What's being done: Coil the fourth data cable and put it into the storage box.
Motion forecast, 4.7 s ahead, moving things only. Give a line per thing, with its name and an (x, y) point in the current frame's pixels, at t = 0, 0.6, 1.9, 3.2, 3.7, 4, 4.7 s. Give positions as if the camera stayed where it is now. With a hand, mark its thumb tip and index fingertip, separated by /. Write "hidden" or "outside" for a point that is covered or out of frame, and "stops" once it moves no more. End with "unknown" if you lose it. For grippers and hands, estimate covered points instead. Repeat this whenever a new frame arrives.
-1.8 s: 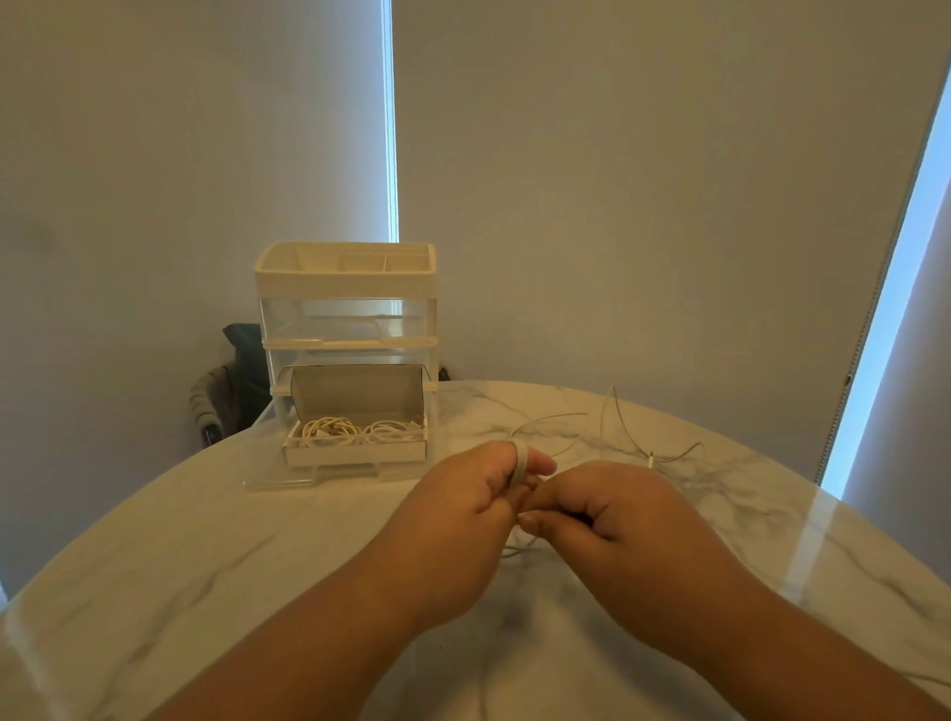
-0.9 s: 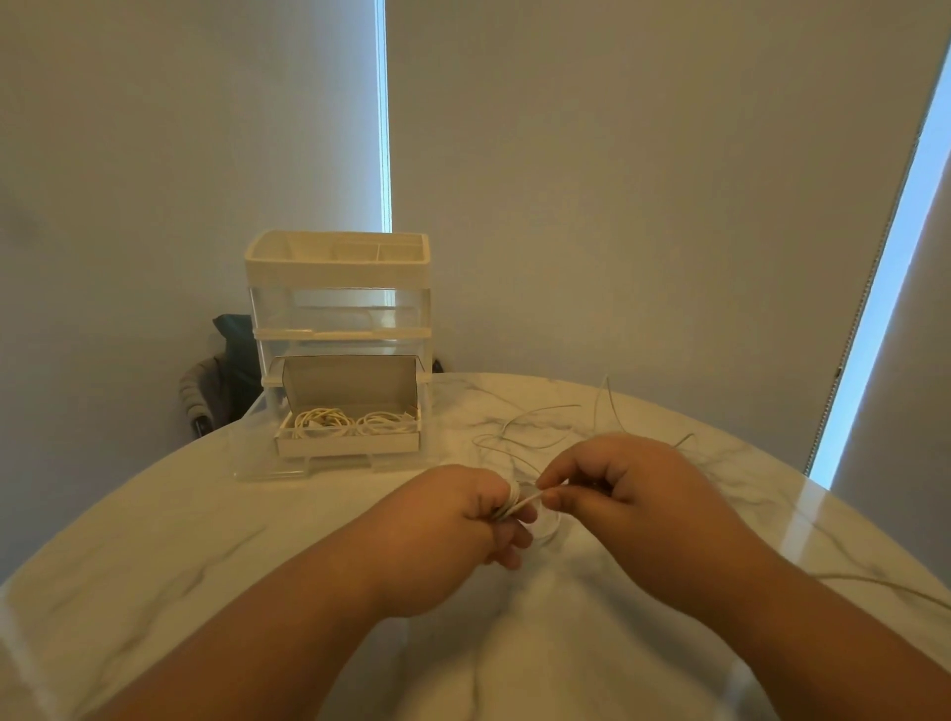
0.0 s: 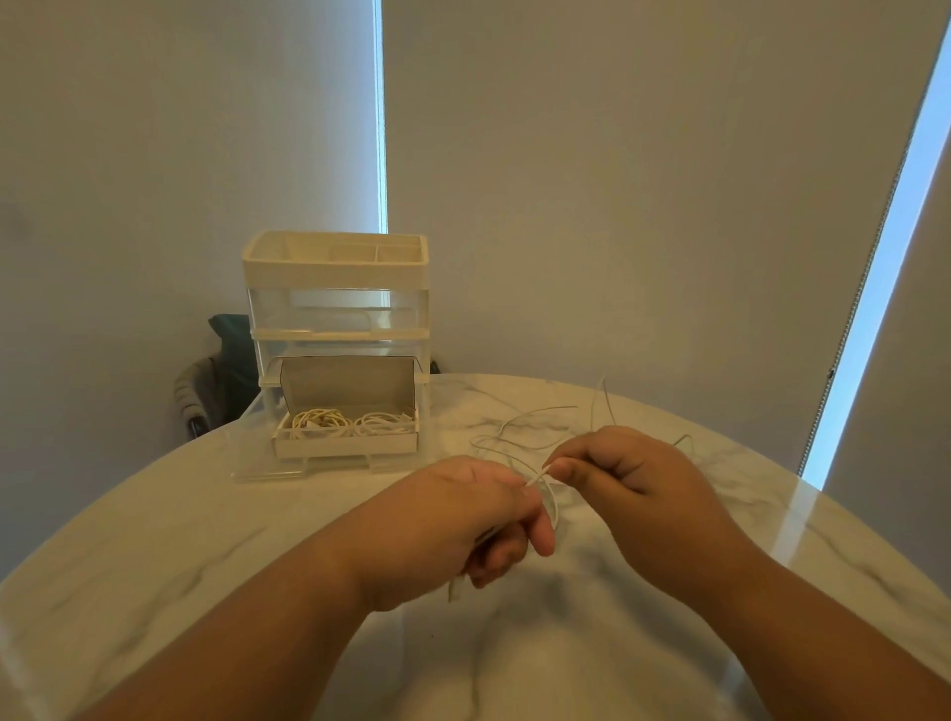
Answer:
white data cable: (532, 482) (504, 515) (494, 458) (530, 481) (516, 475) (490, 454) (470, 462)
left hand: (534, 487)/(552, 553) (539, 447)/(583, 469) (510, 470)/(535, 453) (533, 478)/(529, 530) (503, 445)/(510, 500) (465, 401)/(475, 429) (472, 411)/(492, 394)
right hand: (552, 463)/(543, 478) (528, 486)/(515, 523) (504, 505)/(494, 518) (543, 467)/(532, 481) (557, 467)/(540, 485) (530, 498)/(515, 515) (503, 575)/(448, 539)

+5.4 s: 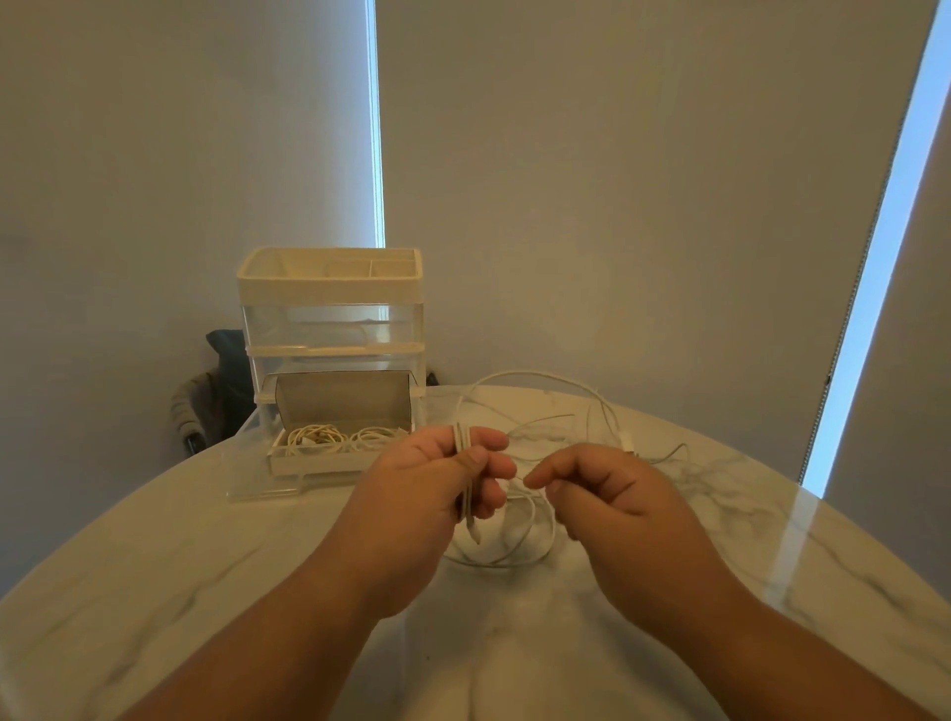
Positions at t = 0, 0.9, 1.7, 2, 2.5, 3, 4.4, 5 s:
white data cable: (465, 468) (505, 487) (471, 482) (475, 478) (499, 459) (501, 460) (526, 507) (531, 512)
left hand: (474, 448)/(503, 442) (495, 463)/(506, 499) (464, 432)/(492, 420) (474, 436)/(493, 416) (510, 479)/(540, 453) (515, 470)/(545, 497) (539, 526)/(550, 559) (529, 493)/(549, 506)
right hand: (556, 485)/(525, 488) (548, 491)/(513, 464) (509, 570)/(479, 569) (518, 576)/(482, 579) (509, 533)/(504, 556) (519, 508)/(495, 525) (534, 528)/(510, 497) (523, 503)/(527, 483)

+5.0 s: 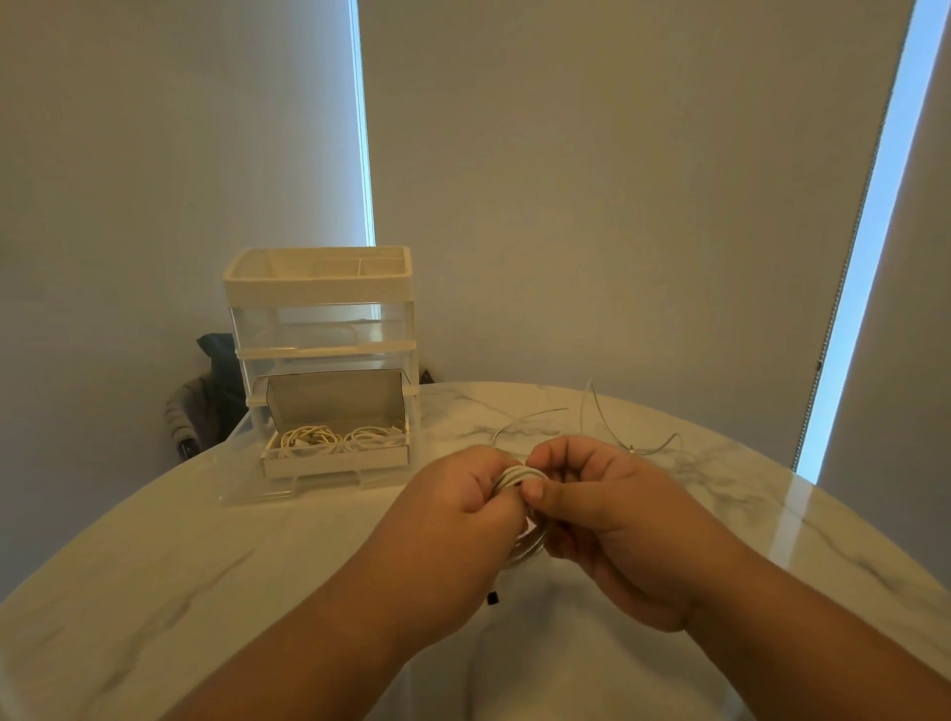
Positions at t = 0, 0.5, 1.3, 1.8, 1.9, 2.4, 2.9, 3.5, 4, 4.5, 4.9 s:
white data cable: (523, 505) (511, 510) (498, 510) (504, 498) (501, 491) (518, 491) (526, 494) (528, 492) (528, 500) (509, 479) (504, 470)
left hand: (521, 487)/(542, 499) (510, 487)/(519, 481) (489, 486)/(497, 489) (489, 456)/(500, 440) (485, 451)/(498, 434) (496, 460)/(488, 447) (500, 466)/(530, 464) (503, 466)/(528, 473) (492, 472)/(504, 482) (481, 480)/(488, 471) (481, 472)/(486, 474)
right hand: (515, 497)/(519, 477) (523, 515)/(518, 487) (503, 533)/(544, 515) (522, 485)/(531, 471) (527, 472)/(528, 462) (539, 476)/(530, 459) (542, 476)/(530, 462) (549, 471)/(535, 456) (547, 481)/(534, 471) (549, 472)/(531, 458) (529, 502)/(531, 466)

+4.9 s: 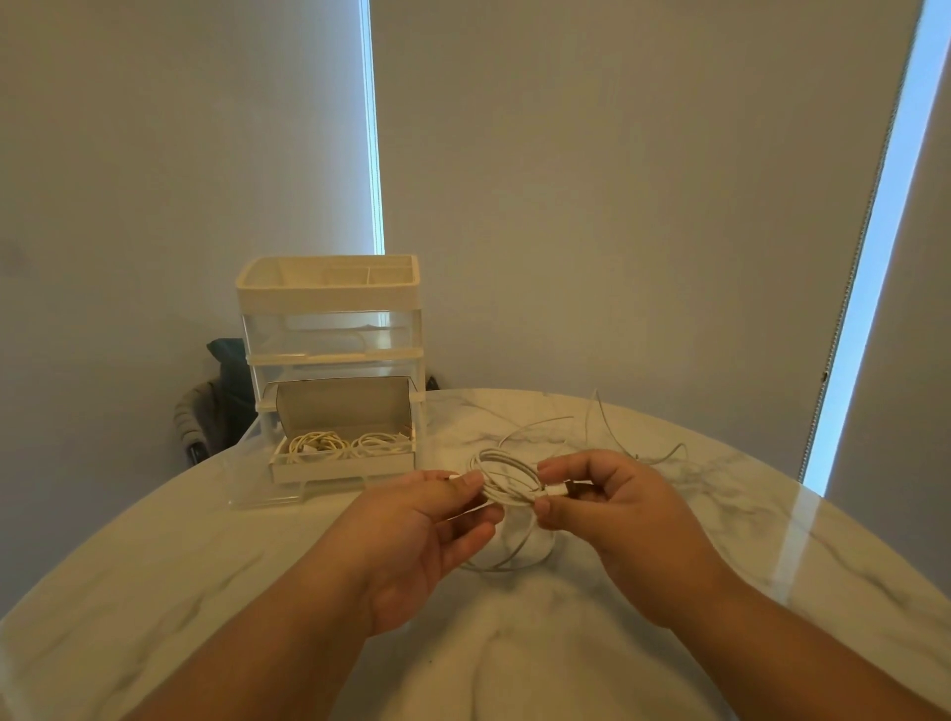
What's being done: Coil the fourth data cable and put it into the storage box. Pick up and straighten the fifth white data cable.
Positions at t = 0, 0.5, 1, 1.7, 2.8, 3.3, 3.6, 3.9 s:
white data cable: (510, 479) (514, 477) (497, 498) (354, 413) (363, 438) (365, 437) (375, 439) (380, 436)
left hand: (487, 481)/(492, 482) (479, 479)/(482, 479) (465, 493)/(471, 487) (337, 403)/(345, 397) (348, 451)/(346, 444) (343, 435)/(338, 435) (350, 440)/(344, 439) (360, 410)/(359, 408)
right hand: (534, 511)/(536, 475) (531, 521)/(536, 468) (506, 531)/(518, 461) (367, 431)/(368, 406) (370, 442)/(379, 448) (383, 427)/(383, 432) (394, 394)/(380, 410) (422, 400)/(410, 409)

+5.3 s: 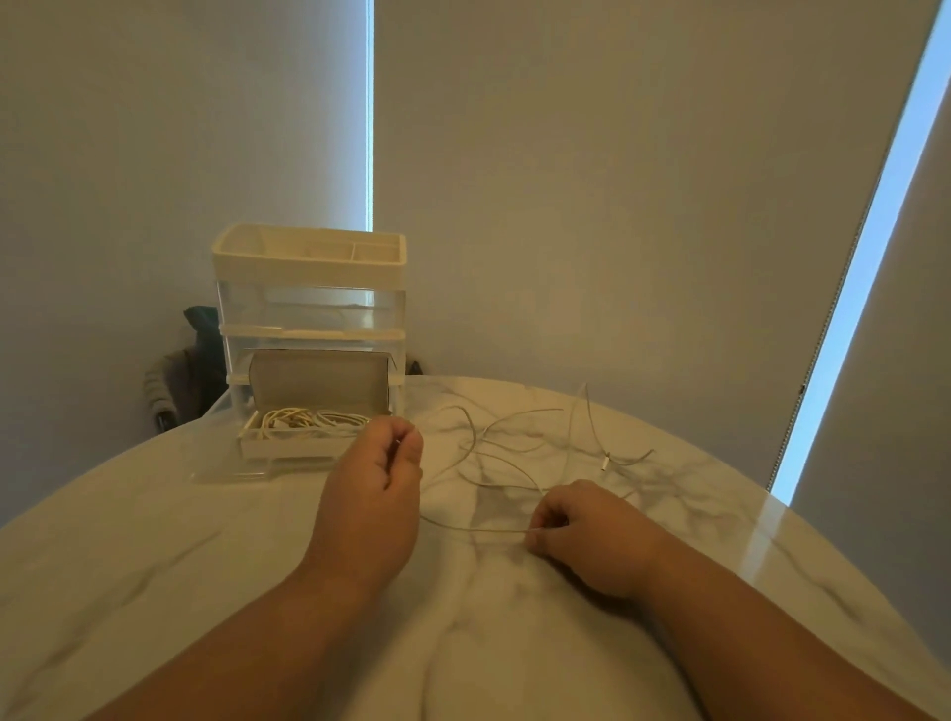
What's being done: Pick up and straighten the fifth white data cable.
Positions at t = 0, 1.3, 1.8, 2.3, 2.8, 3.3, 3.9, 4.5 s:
white data cable: (508, 483) (506, 477) (517, 474) (514, 469) (512, 462) (497, 483) (522, 490) (523, 478)
left hand: (414, 431)/(425, 447) (443, 463)/(465, 473) (470, 515)/(491, 510) (476, 502)/(493, 489) (435, 436)/(419, 449) (452, 451)/(482, 466) (472, 495)/(485, 525) (479, 496)/(507, 523)
right hand: (523, 534)/(533, 541) (523, 457)/(515, 467) (537, 453)/(530, 441) (513, 469)/(515, 412) (496, 537)/(505, 438) (505, 468)/(496, 444) (529, 447)/(529, 454) (531, 451)/(524, 451)

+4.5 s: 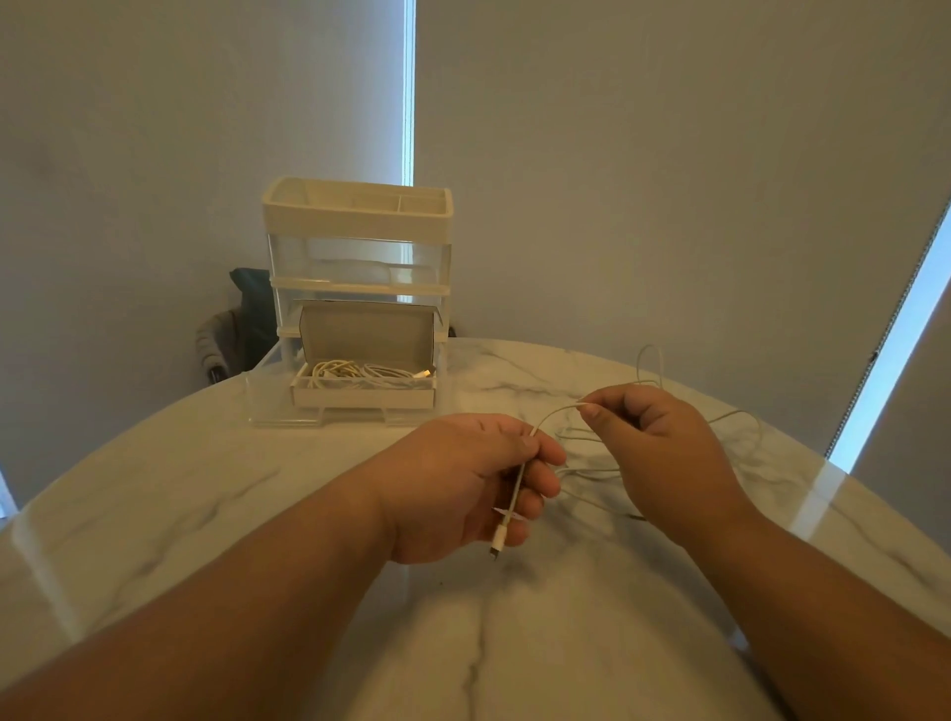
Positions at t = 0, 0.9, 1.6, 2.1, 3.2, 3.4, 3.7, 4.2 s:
white data cable: (574, 431) (582, 439) (634, 422) (619, 434) (619, 430) (621, 410) (648, 411) (587, 481)
left hand: (536, 441)/(566, 467) (537, 453)/(561, 483) (539, 429)/(580, 418) (495, 370)/(508, 367) (479, 380)/(499, 350) (497, 400)/(529, 391) (511, 446)/(547, 453) (534, 453)/(529, 482)
right hand: (587, 401)/(579, 402) (590, 402)/(583, 398) (543, 472)/(550, 513) (500, 498)/(483, 498) (494, 485)/(471, 483) (508, 462)/(497, 474) (518, 463)/(526, 482) (544, 454)/(545, 459)

